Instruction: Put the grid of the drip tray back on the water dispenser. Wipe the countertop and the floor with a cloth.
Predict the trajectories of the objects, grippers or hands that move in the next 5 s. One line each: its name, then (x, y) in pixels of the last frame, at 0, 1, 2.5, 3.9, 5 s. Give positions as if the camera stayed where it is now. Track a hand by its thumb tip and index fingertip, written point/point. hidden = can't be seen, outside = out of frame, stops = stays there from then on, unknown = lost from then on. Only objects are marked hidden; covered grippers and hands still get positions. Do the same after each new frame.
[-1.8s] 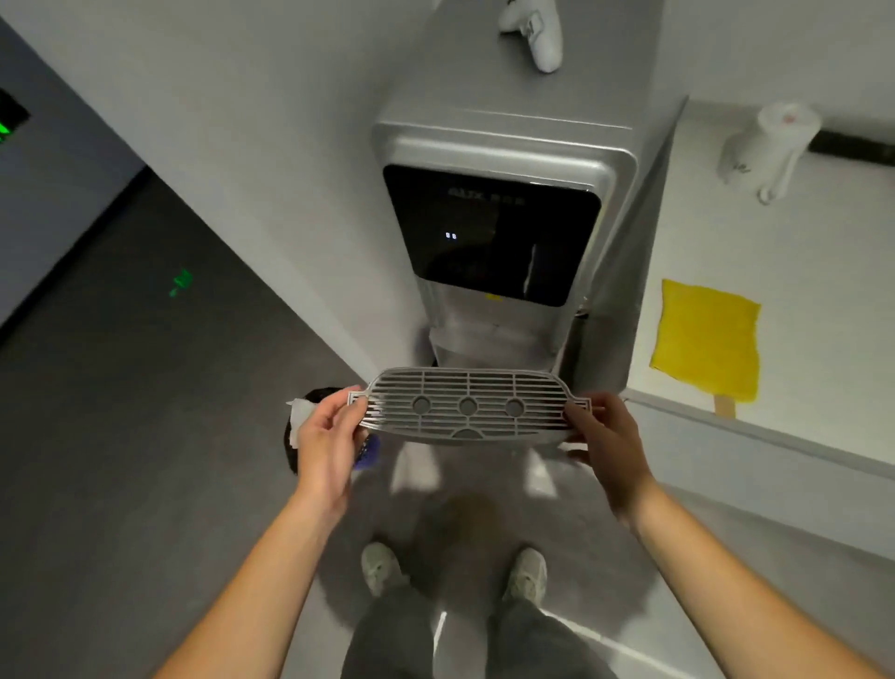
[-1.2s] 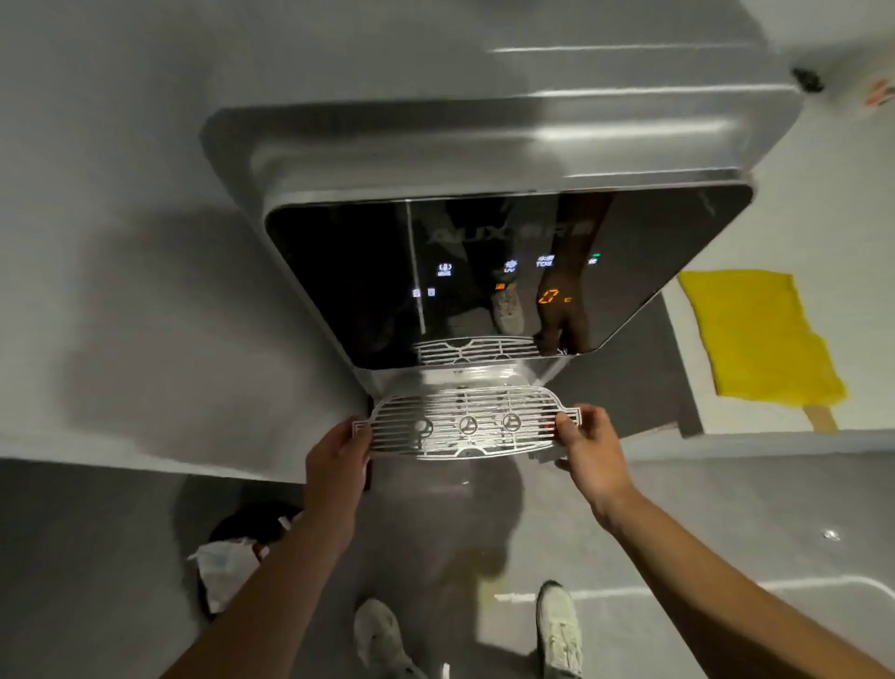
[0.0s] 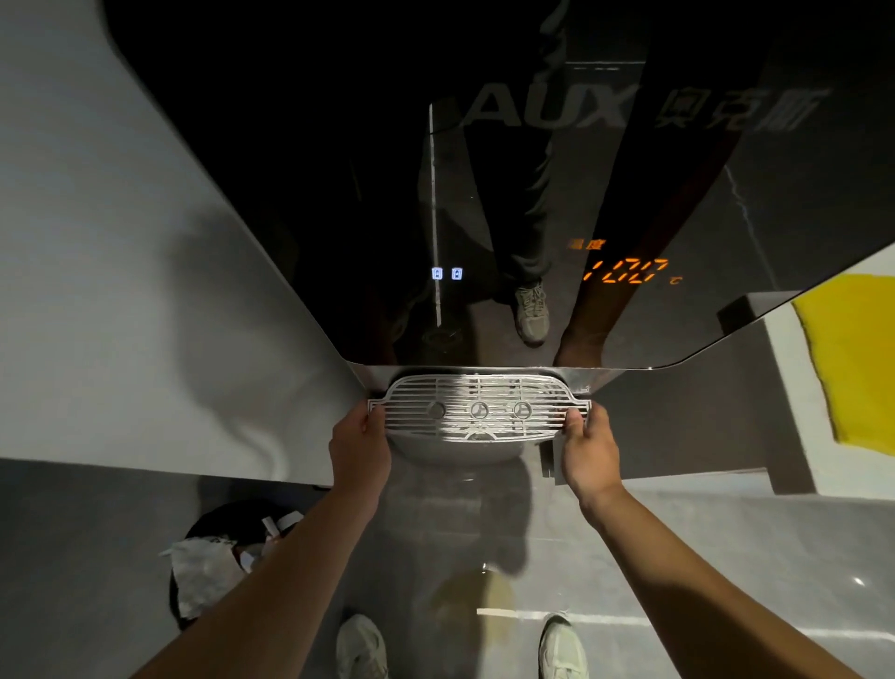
yellow cloth: (856, 360) (856, 360) outside outside outside
left hand: (371, 410)/(389, 428) (494, 514)/(486, 479) outside outside outside
right hand: (576, 410)/(574, 405) (713, 503)/(708, 509) outside outside outside

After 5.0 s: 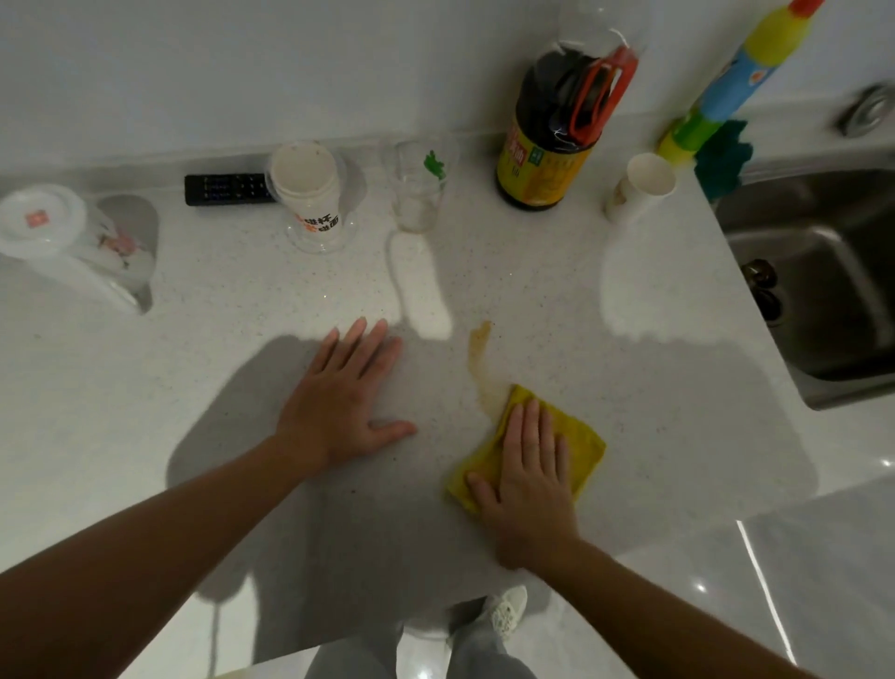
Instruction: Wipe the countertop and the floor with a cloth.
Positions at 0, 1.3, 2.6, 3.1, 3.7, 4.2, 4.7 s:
yellow cloth: (527, 452) (516, 457) (400, 464) (357, 590) outside outside outside
left hand: (414, 423)/(392, 337) (382, 478)/(354, 387) (289, 528)/(255, 431) (193, 576)/(197, 532) outside outside outside
right hand: (470, 467)/(522, 408) (492, 508)/(473, 428) (391, 515)/(378, 443) (340, 585)/(342, 572) outside outside outside

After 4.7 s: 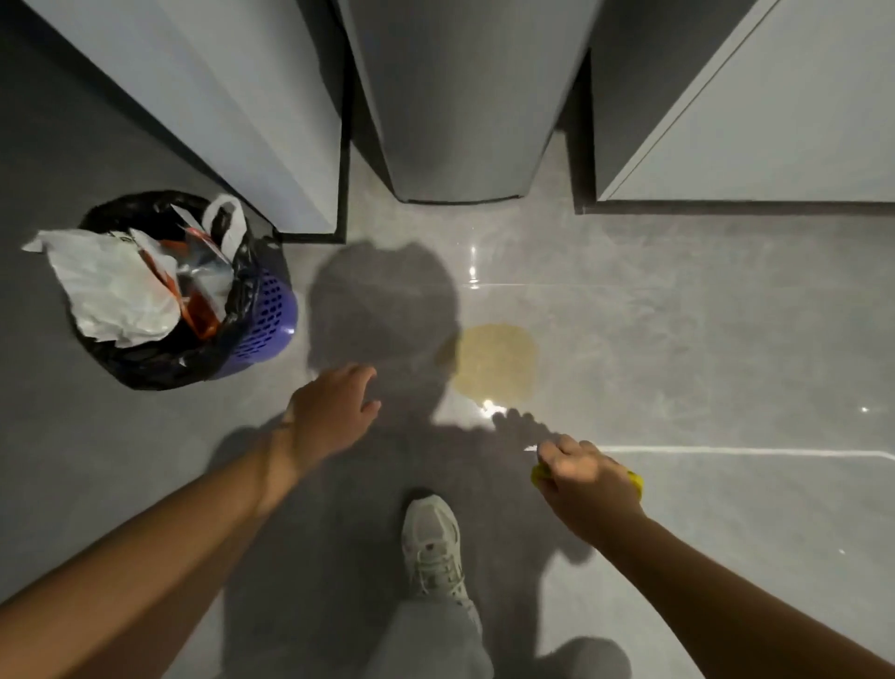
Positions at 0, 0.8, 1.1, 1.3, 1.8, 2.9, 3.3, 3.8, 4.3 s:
yellow cloth: (590, 480) (540, 441) (536, 440) (546, 449) (548, 471) (551, 394) (499, 344) (483, 324) (478, 363)
left hand: (381, 398)/(373, 368) (424, 423)/(397, 365) (423, 423)/(396, 365) (422, 423)/(394, 366) (421, 423)/(395, 366) (421, 423)/(393, 365) (423, 419)/(395, 362) (401, 443)/(371, 380) (397, 449)/(370, 387)
right hand: (556, 484)/(559, 473) (542, 448)/(555, 422) (538, 443)/(550, 441) (544, 436)/(557, 423) (527, 460)/(540, 452) (527, 423)/(569, 362) (510, 383)/(491, 308) (453, 345)/(456, 306) (472, 405)/(448, 380)

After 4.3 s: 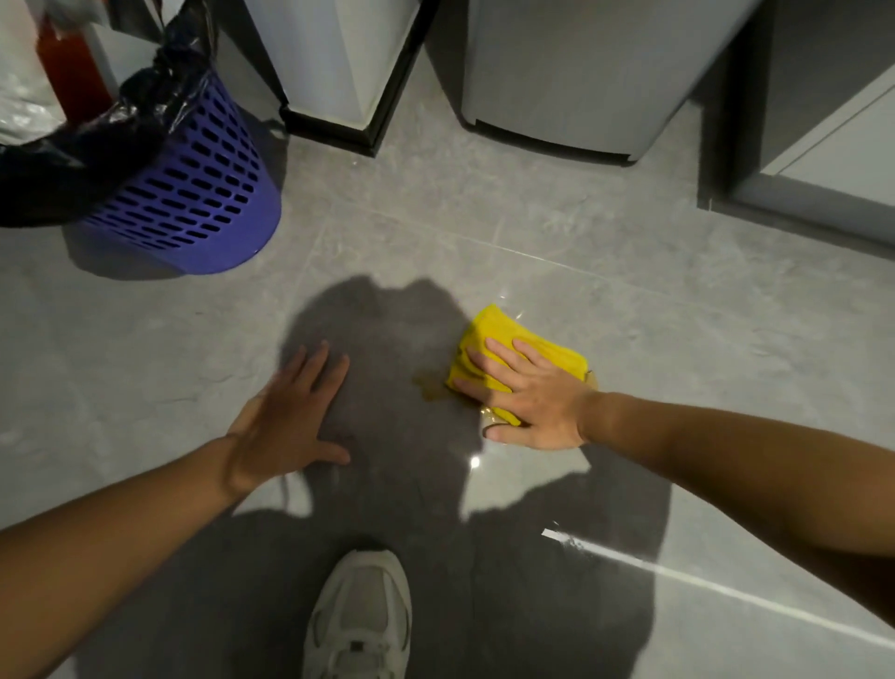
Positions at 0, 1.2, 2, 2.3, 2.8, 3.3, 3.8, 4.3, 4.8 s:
yellow cloth: (515, 364) (422, 336) (571, 500) (577, 578) (508, 338) (411, 380) (593, 552) (512, 497) (408, 320)
left hand: (352, 461)/(341, 352) (332, 468)/(312, 349) (348, 493)/(363, 375) (334, 488)/(315, 362) (281, 493)/(294, 377) (261, 509)/(266, 394) (258, 514)/(286, 398) (269, 500)/(292, 390) (264, 499)/(291, 388)
right hand: (489, 427)/(461, 378) (404, 389)/(390, 310) (630, 612)/(545, 503) (524, 671)/(548, 543) (451, 373)/(487, 298) (478, 430)/(371, 404) outside/(553, 539) (425, 491)/(513, 452) (393, 385)/(365, 304)

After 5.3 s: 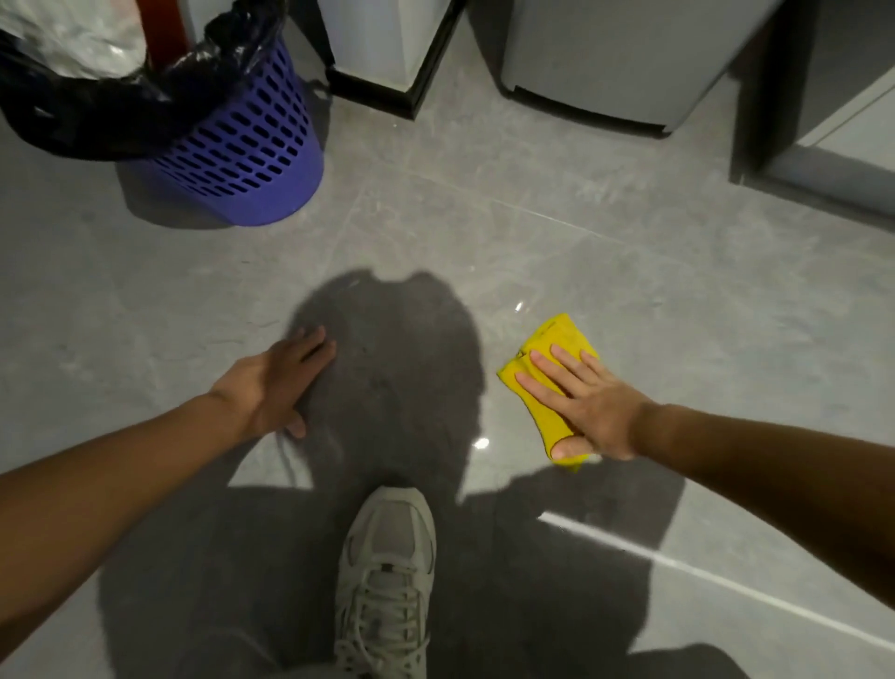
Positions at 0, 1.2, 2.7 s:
left hand: (310, 436)/(329, 335) (417, 584)/(382, 488) unknown

